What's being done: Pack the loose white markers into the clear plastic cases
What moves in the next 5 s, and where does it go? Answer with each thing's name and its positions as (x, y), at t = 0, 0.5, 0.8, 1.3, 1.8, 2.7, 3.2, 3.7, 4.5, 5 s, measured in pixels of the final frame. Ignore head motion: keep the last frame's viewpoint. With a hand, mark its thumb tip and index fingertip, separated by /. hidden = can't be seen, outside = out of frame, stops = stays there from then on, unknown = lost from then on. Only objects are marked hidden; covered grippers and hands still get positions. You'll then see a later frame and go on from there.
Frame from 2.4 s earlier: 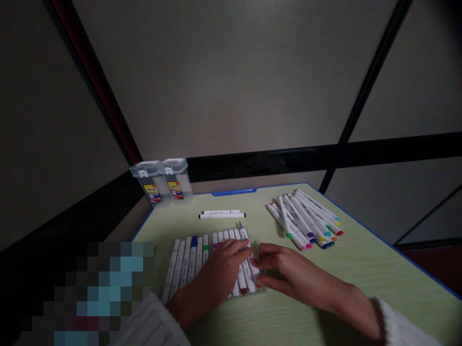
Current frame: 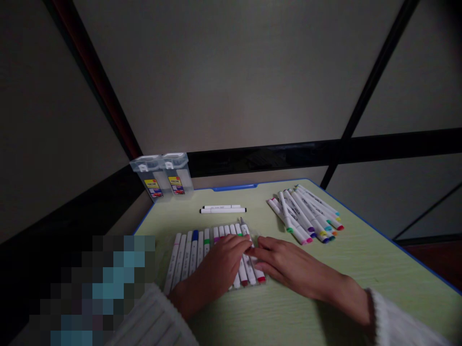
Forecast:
white marker with red end: (253, 253) (256, 250) (257, 247) (260, 244) (269, 235) (270, 244) (268, 244) (268, 244) (284, 240) (286, 236)
right hand: (255, 266)/(252, 264) (255, 263)/(252, 259) (258, 259)/(258, 261) (258, 257)/(260, 258) (267, 249)/(269, 250) (268, 248)/(270, 254) (269, 248)/(269, 252) (272, 248)/(270, 248) (289, 242)/(282, 249) (283, 245)/(269, 246)

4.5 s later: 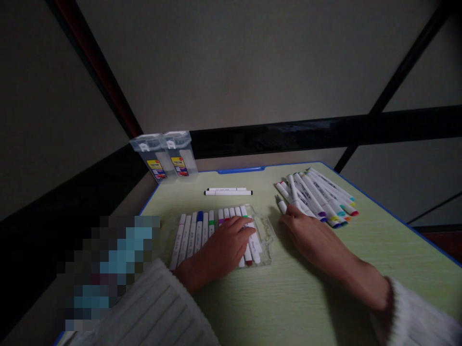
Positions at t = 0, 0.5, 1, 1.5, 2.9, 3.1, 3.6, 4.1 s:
thick white marker with black ends: (228, 193) (228, 193) (228, 193) (228, 193) (228, 193) (229, 193) (229, 196) (232, 205)
left hand: (248, 241)/(258, 236) (248, 240)/(258, 236) (249, 238)/(257, 233) (249, 239)/(258, 237) (230, 207)/(230, 193) (231, 208)/(230, 192) (233, 208)/(232, 197) (232, 207)/(234, 209)
right hand: (295, 226)/(288, 231) (289, 227)/(274, 229) (285, 234)/(271, 239) (281, 235)/(271, 238) stops

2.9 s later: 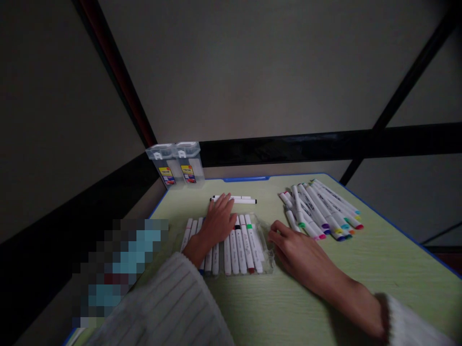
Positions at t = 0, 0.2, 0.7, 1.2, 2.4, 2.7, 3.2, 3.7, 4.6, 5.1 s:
thick white marker with black ends: (235, 201) (235, 201) (234, 204) (237, 212) (234, 217) (236, 223) (242, 232) (244, 233) (248, 232) (253, 240)
left hand: (235, 214)/(235, 201) (236, 215)/(235, 200) (238, 215)/(237, 205) (237, 215)/(238, 217) (238, 215)/(235, 218) (239, 214)/(235, 220) (247, 223)/(247, 225) (241, 219)/(244, 216) (234, 221)/(243, 221) (245, 226)/(255, 227)
right hand: (283, 243)/(273, 247) (283, 244)/(274, 247) (282, 245)/(273, 246) (282, 245)/(272, 246) (279, 243)/(272, 253) (279, 243)/(272, 253) (279, 243)/(275, 255) (280, 242)/(275, 252) (267, 251)/(270, 257) (261, 273)/(267, 274)

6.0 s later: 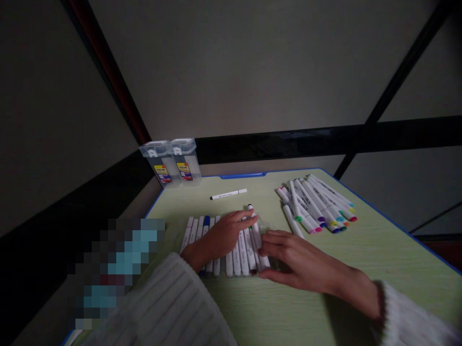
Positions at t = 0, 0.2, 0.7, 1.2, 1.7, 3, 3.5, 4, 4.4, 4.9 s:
thick white marker with black ends: (257, 237) (258, 238) (263, 236) (262, 238) (260, 238) (258, 235) (259, 235) (255, 231) (250, 235) (259, 210)
left hand: (239, 229)/(260, 220) (238, 229)/(260, 220) (239, 229)/(261, 221) (240, 229)/(260, 221) (242, 228)/(256, 213) (240, 224)/(245, 202) (242, 220)/(246, 202) (243, 212)/(243, 199) (241, 209)/(240, 207) (235, 203)/(227, 204)
right hand: (260, 274)/(262, 265) (262, 275)/(263, 266) (263, 272)/(261, 265) (267, 282)/(260, 263) (267, 281)/(268, 272) (264, 285)/(269, 278) (261, 274)/(267, 275) (265, 272)/(267, 275) (264, 266)/(265, 269) (278, 211)/(285, 212)

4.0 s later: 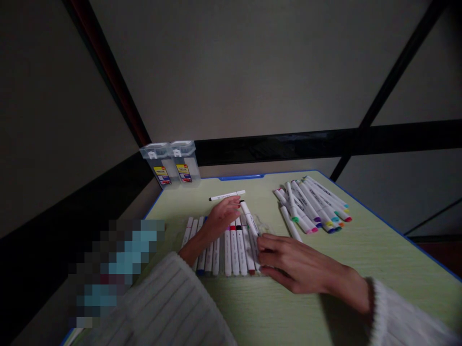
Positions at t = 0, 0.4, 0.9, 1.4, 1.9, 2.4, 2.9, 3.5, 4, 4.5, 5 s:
thick white marker with black ends: (253, 231) (249, 235) (257, 210) (271, 221) (270, 224) (264, 228) (260, 239) (260, 237) (264, 229) (272, 224) (279, 226)
left hand: (241, 212)/(242, 200) (239, 209)/(239, 208) (233, 203)/(226, 204) (263, 242)/(268, 236) (262, 252)/(272, 234) (262, 257)/(267, 238) (265, 251)/(264, 241) (254, 239)/(262, 241) (252, 238)/(258, 241) stops
right hand: (263, 271)/(265, 274) (261, 265)/(263, 268) (275, 212)/(282, 212) (288, 201)/(295, 193) (274, 213)/(279, 188) (266, 224)/(266, 195) (261, 231)/(250, 216) (260, 238)/(261, 228) (267, 240)/(265, 229) (277, 233)/(271, 225) (286, 230)/(280, 223)

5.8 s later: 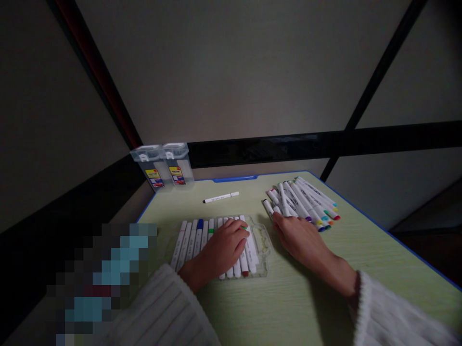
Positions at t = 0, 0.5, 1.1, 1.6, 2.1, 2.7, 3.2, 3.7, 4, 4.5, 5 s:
left hand: (246, 240)/(252, 242) (246, 239)/(252, 242) (237, 241)/(251, 243) (244, 240)/(247, 251) (215, 216)/(220, 213) (218, 213)/(213, 206) (218, 212)/(217, 213) (218, 212)/(218, 214) (214, 210)/(219, 211) (211, 204)/(218, 203) (216, 204)/(212, 201)
right hand: (280, 223)/(277, 225) (275, 226)/(274, 229) (267, 232)/(268, 238) (267, 232)/(268, 237) (265, 228)/(267, 234) stops

